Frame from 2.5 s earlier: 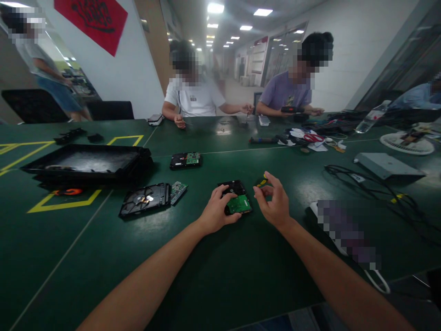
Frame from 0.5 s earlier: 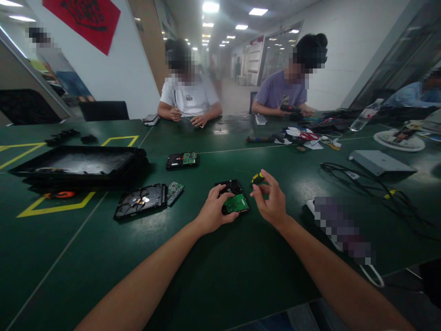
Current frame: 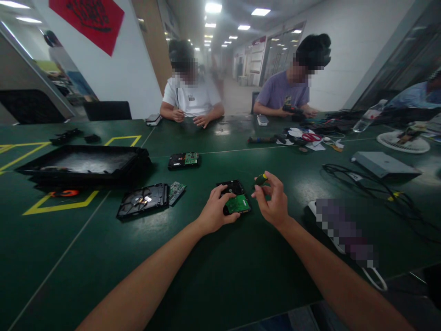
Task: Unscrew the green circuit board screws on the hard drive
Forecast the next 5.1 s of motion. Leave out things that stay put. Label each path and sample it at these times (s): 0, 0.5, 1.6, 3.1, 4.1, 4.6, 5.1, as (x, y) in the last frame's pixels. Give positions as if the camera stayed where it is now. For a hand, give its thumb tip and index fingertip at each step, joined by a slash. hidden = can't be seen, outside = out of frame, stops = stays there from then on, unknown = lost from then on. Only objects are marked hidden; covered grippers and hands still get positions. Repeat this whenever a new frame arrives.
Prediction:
left hand: (237, 214)/(236, 196) (237, 214)/(235, 195) (237, 214)/(236, 195) (238, 214)/(236, 195) (221, 188)/(221, 199) (223, 188)/(226, 185) (227, 183)/(227, 176)
right hand: (257, 188)/(265, 172) (260, 188)/(265, 172) (256, 189)/(263, 172) (262, 184)/(261, 182) (257, 184)/(257, 184) stops

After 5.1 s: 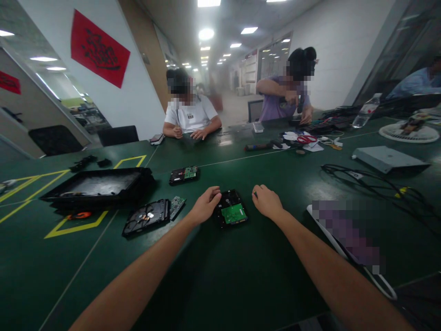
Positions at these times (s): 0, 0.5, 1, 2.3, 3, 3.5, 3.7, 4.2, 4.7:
black hard drive with green circuit board: (231, 209) (230, 220) (230, 227) (230, 224) (232, 225) (233, 228) stops
left hand: (220, 194)/(221, 187) (212, 226)/(212, 214) (223, 253)/(219, 207) (212, 219)/(212, 216) (214, 222)/(214, 215) (217, 228)/(218, 219) stops

